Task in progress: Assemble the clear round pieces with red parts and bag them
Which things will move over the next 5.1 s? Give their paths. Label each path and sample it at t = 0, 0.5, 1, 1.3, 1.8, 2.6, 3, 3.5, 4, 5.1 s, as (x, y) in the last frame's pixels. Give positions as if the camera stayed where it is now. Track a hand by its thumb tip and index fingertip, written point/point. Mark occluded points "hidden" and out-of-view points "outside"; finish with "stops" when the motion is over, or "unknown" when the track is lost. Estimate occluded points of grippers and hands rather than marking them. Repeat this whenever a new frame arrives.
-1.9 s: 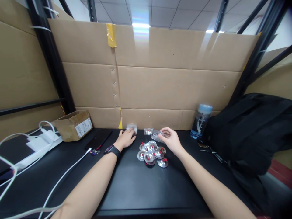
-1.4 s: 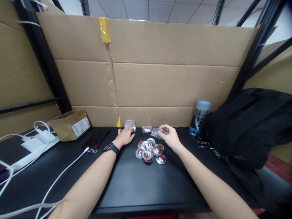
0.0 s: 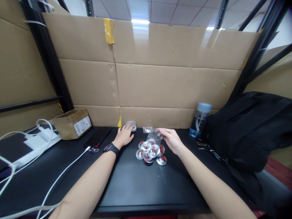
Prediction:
small clear plastic bag: (155, 137) (160, 135) (155, 134) (142, 129) (130, 127) hidden hidden hidden hidden hidden
small clear plastic bag: (147, 130) (147, 130) (147, 130) (147, 130) (147, 130) (147, 130) (147, 129) (153, 130) (164, 132) (151, 132)
shiny clear round piece: (147, 130) (147, 130) (147, 130) (147, 130) (147, 130) (147, 130) (148, 129) (153, 130) (164, 132) (150, 144)
left hand: (133, 134)/(135, 128) (136, 134)/(139, 132) (156, 145)/(160, 141) (142, 135)/(144, 137) (134, 133)/(134, 132) (133, 130)/(134, 126) (133, 130)/(134, 122) (132, 127)/(132, 124) (137, 129)/(139, 127) (150, 137)/(149, 137)
right hand: (160, 130)/(156, 130) (164, 127)/(162, 129) (160, 129)/(158, 131) (161, 128)/(158, 129) (161, 129)/(158, 130) (157, 135)/(154, 133) (151, 135)/(148, 129) (154, 136)/(152, 131) (168, 133)/(165, 132) (154, 135)/(152, 128)

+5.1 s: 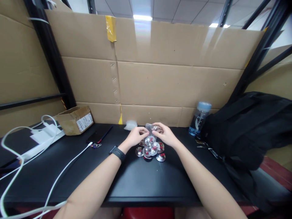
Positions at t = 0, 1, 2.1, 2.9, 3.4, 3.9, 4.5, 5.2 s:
small clear plastic bag: (151, 130) (135, 124) hidden hidden hidden hidden hidden hidden
shiny clear round piece: hidden hidden hidden hidden (147, 142) (152, 138) (154, 133) (167, 136)
shiny clear round piece: (150, 141) (153, 153) stops
small red part: hidden hidden hidden hidden hidden hidden (150, 133) (134, 139)
left hand: (150, 134)/(149, 135) (134, 130)/(137, 131) (130, 132)/(130, 131) (139, 134)/(139, 136) (144, 146)/(143, 144) (150, 132)/(149, 135) (153, 135)/(150, 131) (133, 138)/(135, 138)
right hand: (154, 132)/(152, 126) (157, 128)/(159, 123) unknown

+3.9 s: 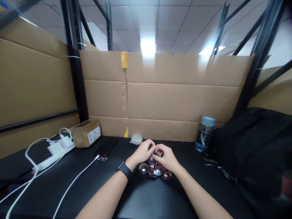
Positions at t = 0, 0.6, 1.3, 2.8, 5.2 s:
shiny clear round piece: (157, 153) (159, 147) (173, 151) (164, 145) (170, 154)
small red part: hidden (155, 147) (140, 153) (150, 147) hidden
left hand: (155, 147)/(155, 149) (158, 150)/(156, 145) (139, 152)/(141, 152) (147, 147)/(148, 147) (144, 151)/(148, 151)
right hand: (154, 156)/(156, 155) (155, 155)/(159, 142) (172, 153)/(173, 149) (162, 151)/(162, 144) (172, 160)/(167, 154)

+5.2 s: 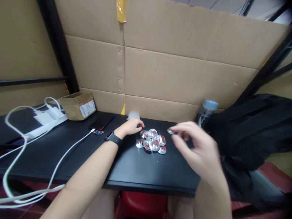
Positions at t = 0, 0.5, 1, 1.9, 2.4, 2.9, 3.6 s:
shiny clear round piece: (155, 145) (157, 137) (156, 128) (170, 130) hidden hidden hidden
shiny clear round piece: (157, 140) (157, 140) (157, 140) (157, 140) (158, 138) (157, 128) (170, 127)
small red part: hidden (157, 137) (154, 127) (137, 127) hidden hidden hidden
small red part: hidden hidden hidden (156, 139) (157, 138) (155, 127) (140, 123)
left hand: (140, 127)/(143, 128) (141, 129)/(144, 129) (154, 129)/(156, 129) (135, 127)/(136, 127) (144, 126)/(145, 127) (154, 130)/(156, 129) (137, 126)/(137, 126)
right hand: (172, 137)/(167, 131) (155, 140)/(156, 141) (158, 128)/(158, 129) (169, 132)/(169, 129) (155, 133)/(155, 130) (157, 126)/(157, 127) (168, 128)/(169, 125)

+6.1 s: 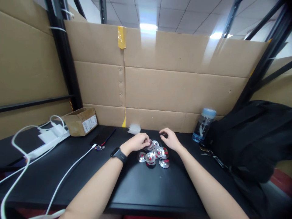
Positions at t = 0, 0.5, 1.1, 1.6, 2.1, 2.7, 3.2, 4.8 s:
shiny clear round piece: (149, 145) (154, 138) (172, 141) (174, 141) (176, 142) (176, 142) hidden hidden
shiny clear round piece: hidden (147, 147) (147, 147) (148, 147) (153, 142) (156, 136) (171, 137) (173, 142)
small red part: (149, 145) (152, 136) (140, 138) hidden hidden hidden hidden hidden
small red part: hidden hidden hidden hidden (154, 139) (155, 135) (139, 135) hidden
left hand: (149, 144)/(148, 144) (151, 139)/(150, 137) (141, 138)/(142, 139) (147, 143)/(147, 144) (154, 140)/(154, 141) (154, 139)/(151, 135) (137, 137)/(138, 135) (148, 147)/(148, 149)
right hand: (161, 136)/(159, 134) (152, 143)/(153, 133) (171, 144)/(171, 140) (163, 139)/(162, 137) (151, 147)/(154, 140) (153, 141)/(157, 134) (170, 140)/(169, 137) unknown

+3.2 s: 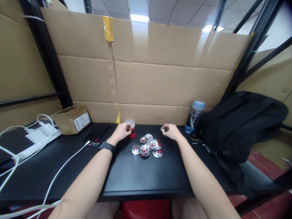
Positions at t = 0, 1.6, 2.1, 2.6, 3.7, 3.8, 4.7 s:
shiny clear round piece: (144, 140) (142, 140) (143, 140) (140, 135) (166, 133) (166, 133) hidden
small red part: (143, 140) hidden (143, 141) hidden (134, 134) hidden hidden
left hand: (131, 132)/(132, 130) (142, 140)/(142, 142) (142, 140)/(142, 141) (142, 134)/(142, 135) (133, 132)/(134, 133) (138, 134)/(141, 134) (144, 136)/(144, 138)

